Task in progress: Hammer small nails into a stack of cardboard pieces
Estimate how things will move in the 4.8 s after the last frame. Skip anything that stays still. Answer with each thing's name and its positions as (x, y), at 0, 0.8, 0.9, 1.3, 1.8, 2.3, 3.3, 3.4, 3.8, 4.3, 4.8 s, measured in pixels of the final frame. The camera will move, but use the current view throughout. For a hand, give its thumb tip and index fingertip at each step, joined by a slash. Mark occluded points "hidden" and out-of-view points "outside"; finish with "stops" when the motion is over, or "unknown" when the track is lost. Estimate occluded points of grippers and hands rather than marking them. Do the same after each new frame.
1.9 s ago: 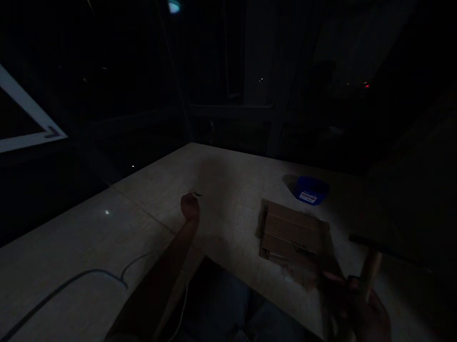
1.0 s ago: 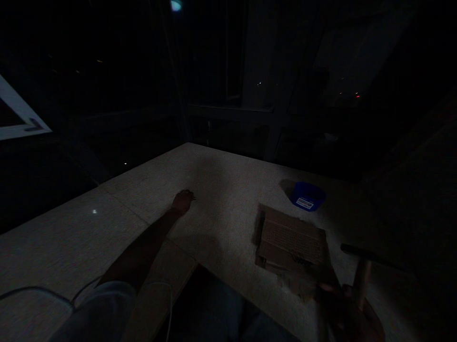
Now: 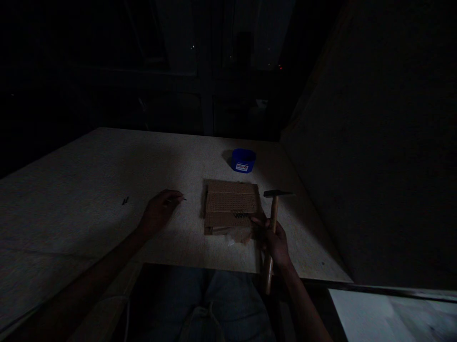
wooden-handled hammer: (273, 228) (270, 228) (270, 228) (269, 227) (269, 228) (268, 229) (247, 247) (250, 246) (249, 249) (266, 244) (266, 213)
small dark nail: (184, 199) (234, 213) (234, 213) (236, 215) (233, 214) (235, 214) (233, 214) (232, 213) (232, 214) (233, 214) hidden
left hand: (181, 198)/(181, 198) (231, 217)/(236, 214) (232, 217)/(236, 212) (232, 217)/(237, 216) (231, 218)/(233, 214) (231, 217)/(235, 215) (230, 219)/(234, 214) (230, 219)/(234, 211) (231, 220)/(233, 208) (231, 218)/(234, 211) (238, 221)/(239, 212)
right hand: (262, 227)/(268, 227) (260, 230)/(265, 226) (260, 229)/(265, 226) (260, 229)/(264, 226) (260, 230)/(264, 225) (259, 230)/(263, 226) (240, 258)/(240, 257) (241, 257)/(242, 255) (241, 261)/(238, 258) (254, 253)/(257, 253) (258, 209)/(261, 208)

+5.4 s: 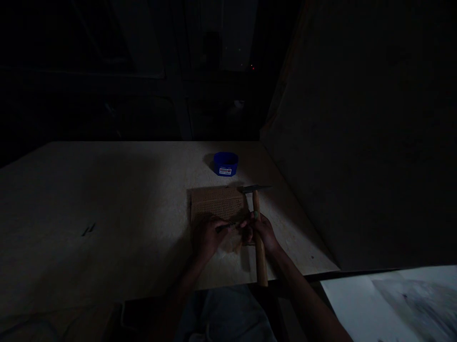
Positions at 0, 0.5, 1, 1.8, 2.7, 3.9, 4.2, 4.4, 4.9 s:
wooden-handled hammer: (258, 224) (258, 225) (267, 243) (257, 258) (263, 217) (269, 212) (269, 213) (267, 215) (263, 216)
small dark nail: (86, 232) (86, 232) (86, 232) (86, 232) (86, 232) hidden hidden (109, 212) (213, 224)
right hand: (250, 220)/(251, 219) (250, 220)/(252, 218) (256, 243)/(253, 239) (253, 272)/(244, 263) (256, 212)/(254, 209) (262, 210)/(261, 206) (261, 209)/(261, 206) (260, 210)/(260, 206) (255, 211)/(254, 208)

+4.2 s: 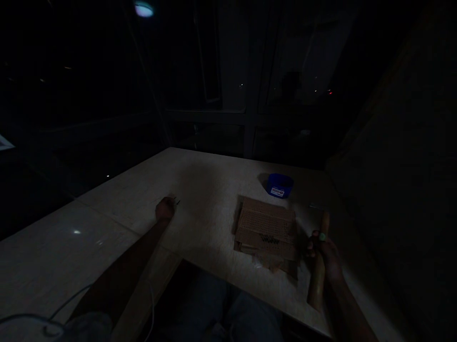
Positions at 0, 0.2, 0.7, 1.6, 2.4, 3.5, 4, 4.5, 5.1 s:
wooden-handled hammer: (321, 245) (319, 247) (313, 246) (308, 242) (308, 244) (276, 274) (299, 262) (299, 258) (302, 261)
small dark nail: hidden (192, 194) (260, 231) (266, 234) (262, 234) (257, 235) hidden hidden hidden
right hand: (313, 237)/(313, 235) (311, 237)/(311, 234) (304, 237)/(303, 234) (299, 237)/(299, 235) (298, 239)/(299, 237) (274, 286)/(266, 276) (291, 259)/(288, 251) (290, 249)/(289, 244) (295, 248)/(293, 245)

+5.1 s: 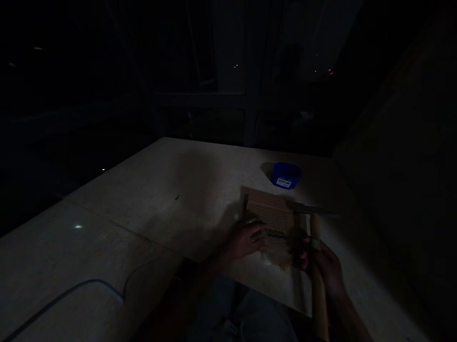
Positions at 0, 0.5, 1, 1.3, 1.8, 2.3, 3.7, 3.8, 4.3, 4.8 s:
wooden-handled hammer: (316, 258) (317, 255) (316, 256) (317, 256) (316, 253) (317, 253) (315, 253) (315, 253) (313, 256) (297, 281)
small dark nail: (177, 198) (175, 198) (222, 208) (265, 226) (270, 231) (266, 227) (268, 231) stops
left hand: (264, 238)/(269, 226) (175, 200)/(175, 200) (218, 208)/(219, 207) (259, 226)/(262, 227) (265, 233)/(271, 232) (264, 233)/(268, 226) (262, 233)/(270, 230) (263, 233)/(270, 231) (263, 233)/(271, 230) (262, 234)/(266, 222)
right hand: (308, 245)/(304, 241) (307, 247)/(306, 241) (306, 245)/(305, 239) (307, 246)/(305, 240) (308, 246)/(305, 240) (307, 245)/(305, 239) (305, 245)/(304, 239) (304, 245)/(303, 240) (302, 250)/(301, 244) (291, 286)/(281, 278)

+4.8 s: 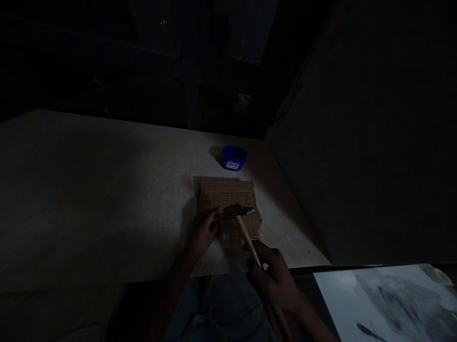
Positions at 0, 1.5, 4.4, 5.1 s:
wooden-handled hammer: (254, 255) (263, 226) (244, 212) (241, 213)
left hand: (219, 222)/(221, 209) (225, 221)/(227, 216) (210, 219)/(209, 210) (212, 220)/(209, 208)
right hand: (250, 262)/(241, 259) (256, 228)/(252, 220) (243, 212)/(241, 208) (240, 213)/(240, 210)

